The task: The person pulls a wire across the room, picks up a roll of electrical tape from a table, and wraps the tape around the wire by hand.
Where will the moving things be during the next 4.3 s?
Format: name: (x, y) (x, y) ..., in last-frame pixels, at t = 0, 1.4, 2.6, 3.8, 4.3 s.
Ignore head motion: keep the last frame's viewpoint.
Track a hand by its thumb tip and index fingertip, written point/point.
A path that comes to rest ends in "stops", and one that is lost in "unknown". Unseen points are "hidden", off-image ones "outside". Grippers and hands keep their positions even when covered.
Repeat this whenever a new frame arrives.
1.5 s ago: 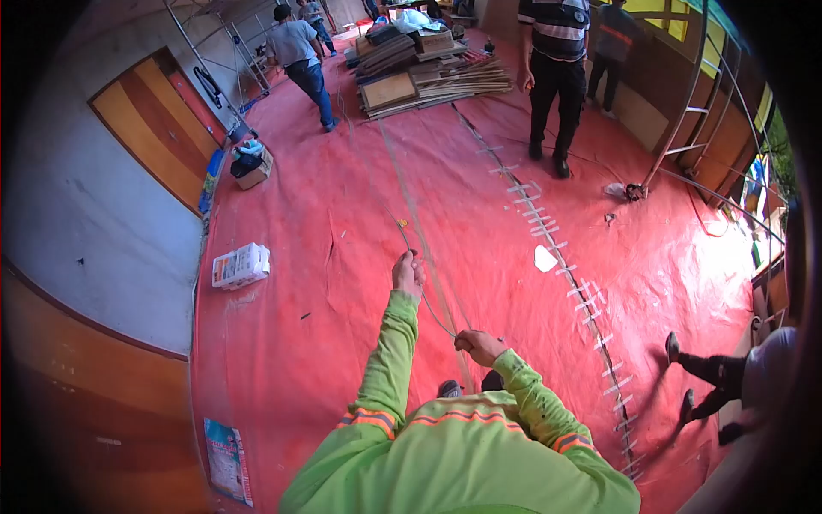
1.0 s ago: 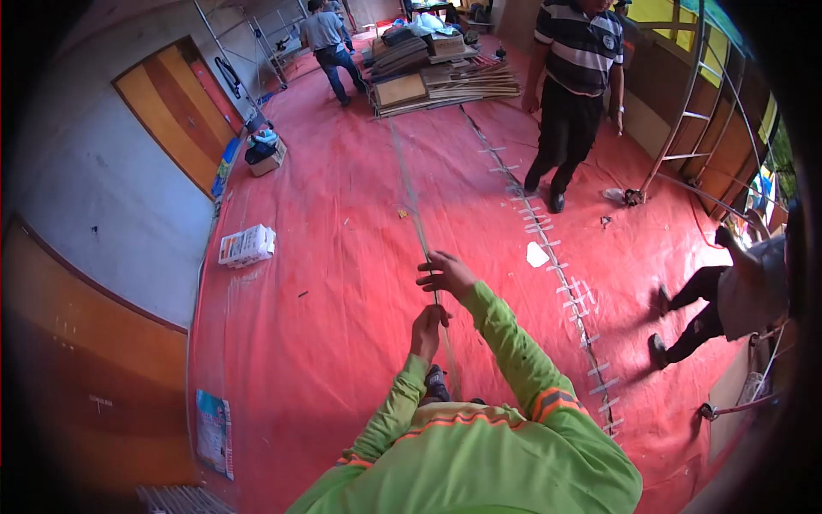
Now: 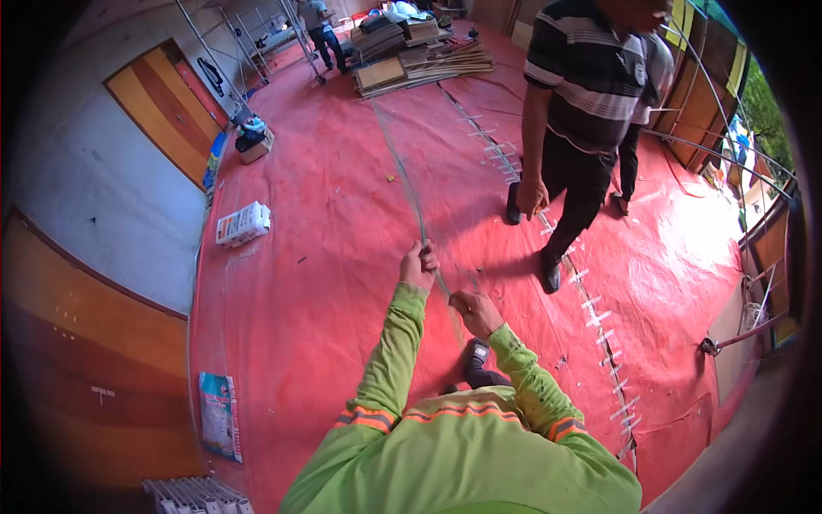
green electrical wire: (437, 272) (484, 294) (409, 405) (464, 511) outside
left hand: (415, 240)/(426, 241) (463, 370)/(468, 361) (371, 351)/(378, 351) (442, 496)/(463, 475) outside
right hand: (455, 301)/(454, 302) (484, 295)/(475, 298) (432, 429)/(429, 429) outside/(470, 513) outside

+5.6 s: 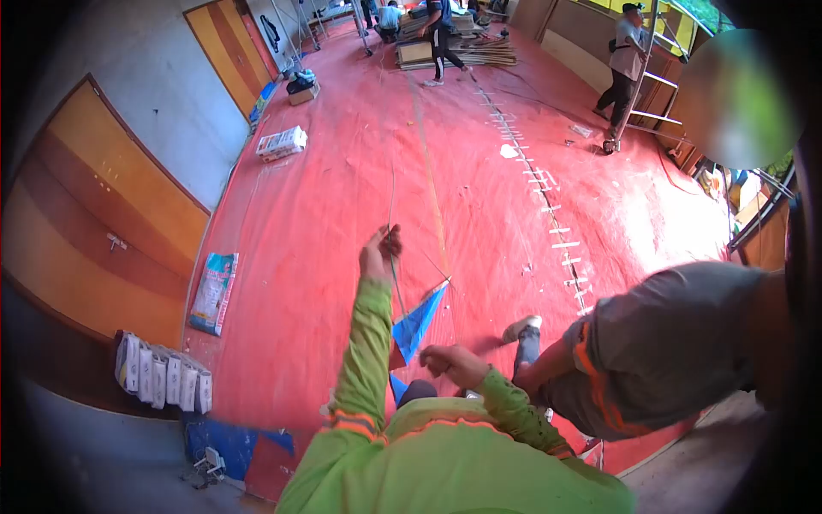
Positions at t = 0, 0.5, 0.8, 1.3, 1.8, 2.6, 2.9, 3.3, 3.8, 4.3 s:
green electrical wire: (394, 267) (383, 303) (393, 274) (430, 292) (430, 305) (418, 392) (412, 366) (403, 372) (380, 463) outside
left hand: (378, 230)/(392, 225) (378, 296)/(385, 295) (398, 335)/(405, 340) (425, 351)/(416, 349) (412, 273)/(422, 273) (428, 464)/(436, 465) (423, 509)/(429, 508) outside outside outside
right hand: (431, 361)/(425, 361) (437, 286)/(421, 286) (370, 186)/(359, 203) (399, 220)/(395, 226) (457, 336)/(446, 337) (410, 329)/(407, 322) (394, 292)/(389, 290) (379, 299)/(371, 301) (372, 357)/(366, 360) (376, 466)/(375, 460)

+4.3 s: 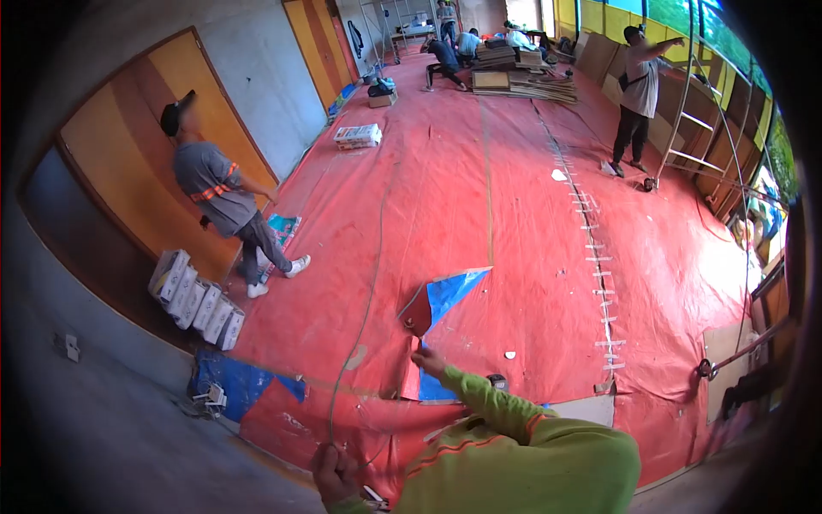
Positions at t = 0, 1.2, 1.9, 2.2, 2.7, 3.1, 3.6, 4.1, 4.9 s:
green electrical wire: (353, 353) (427, 446) (430, 452) (450, 455) (541, 388) (545, 422) (572, 424) (665, 453) (681, 466)
left hand: (325, 450)/(335, 452) (369, 437)/(382, 437) (375, 426)/(385, 427) (390, 436)/(403, 438) (489, 435)/(501, 422) (556, 447)/(570, 436) (590, 461)/(604, 452) (669, 497)/(668, 502) (680, 419)/(695, 430)
right hand: (409, 352)/(408, 353) (491, 319)/(482, 308) (501, 360)/(493, 352) (490, 366)/(483, 365) (530, 430)/(519, 431) (556, 452)/(553, 443) (580, 455)/(583, 456) outside outside

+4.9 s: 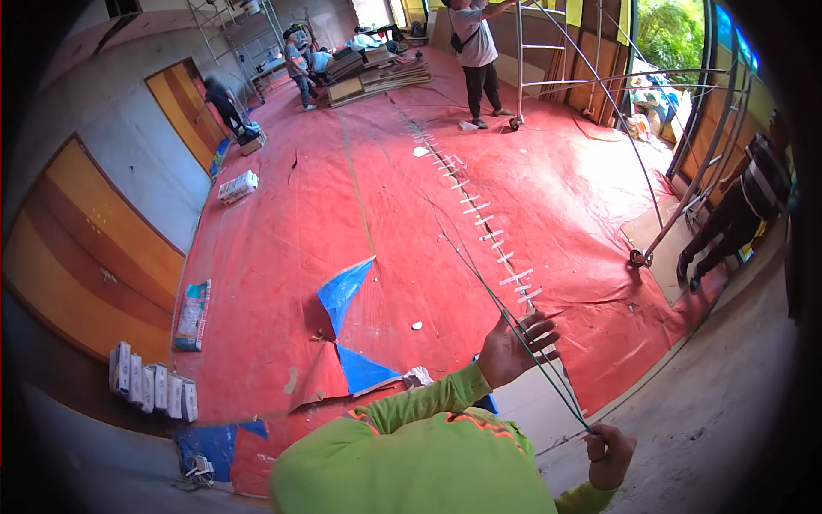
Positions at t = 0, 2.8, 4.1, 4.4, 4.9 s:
green electrical wire: (539, 360) hidden (586, 294) (581, 301) (545, 304)

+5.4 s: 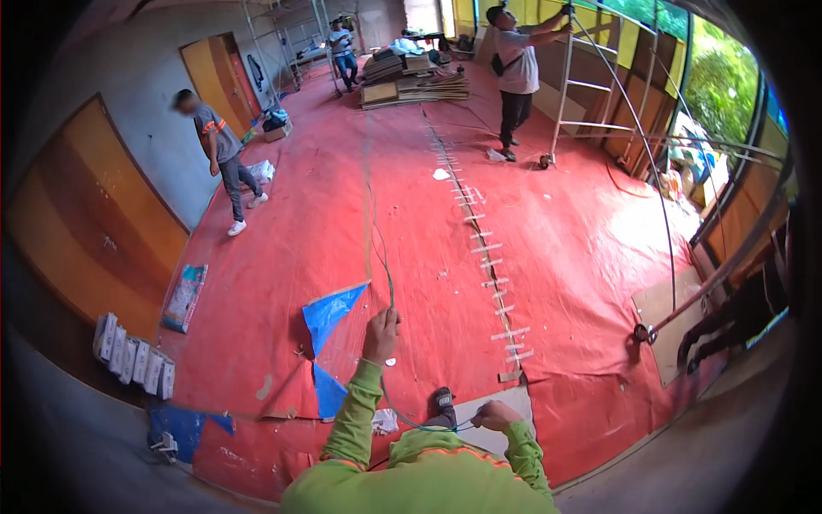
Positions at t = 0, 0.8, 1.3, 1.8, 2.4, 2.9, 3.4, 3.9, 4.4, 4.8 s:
green electrical wire: (388, 385) (346, 278) (337, 238) (294, 192) (313, 120) (350, 127) stops
left hand: (393, 308)/(397, 322) (331, 333)/(328, 335) (325, 323)/(324, 325) (240, 255)/(241, 258) (283, 178)/(284, 180) (290, 141)/(291, 142) (314, 103)/(314, 105) (308, 101)/(308, 101) (330, 66)/(330, 66) (326, 78)/(326, 80)
right hand: (475, 423)/(479, 424) (351, 224)/(350, 229) (334, 198)/(335, 198) (291, 169)/(292, 168) (304, 134)/(306, 137) (340, 117)/(343, 119) (346, 106)/(348, 108) (348, 85)/(348, 87) (353, 74)/(353, 75) (357, 58)/(357, 60)

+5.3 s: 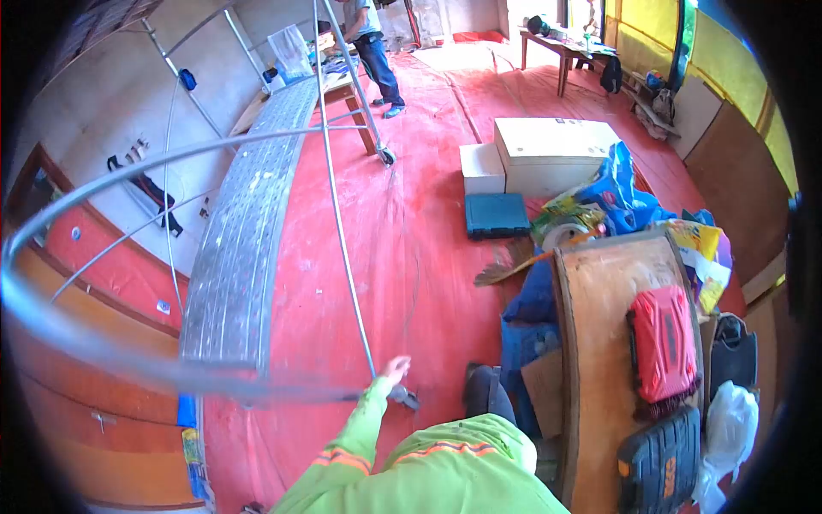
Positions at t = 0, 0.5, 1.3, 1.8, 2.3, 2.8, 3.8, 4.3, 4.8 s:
green electrical wire: (414, 263) (414, 263) (414, 263) (414, 263) (414, 263) (354, 47) (355, 51) (356, 51) (360, 46)
black electrical tape roll: hidden hidden (456, 85) (400, 43) (385, 39) (364, 42) (356, 52) (359, 49) (368, 45)
left hand: (407, 367)/(409, 363) (381, 257)/(383, 258) (396, 79)/(397, 81) (363, 51)/(360, 51) (356, 53)/(351, 54) (356, 48)/(354, 49) (363, 52)/(358, 51) (362, 50)/(362, 51) (363, 45)/(363, 46)
right hand: (672, 306)/(669, 308) (648, 149)/(649, 156) (460, 80)/(456, 83) (402, 39)/(399, 41) (383, 37)/(382, 41) (360, 41)/(361, 44) (352, 50)/(351, 52) (356, 49)/(357, 52) (366, 45)/(367, 46)

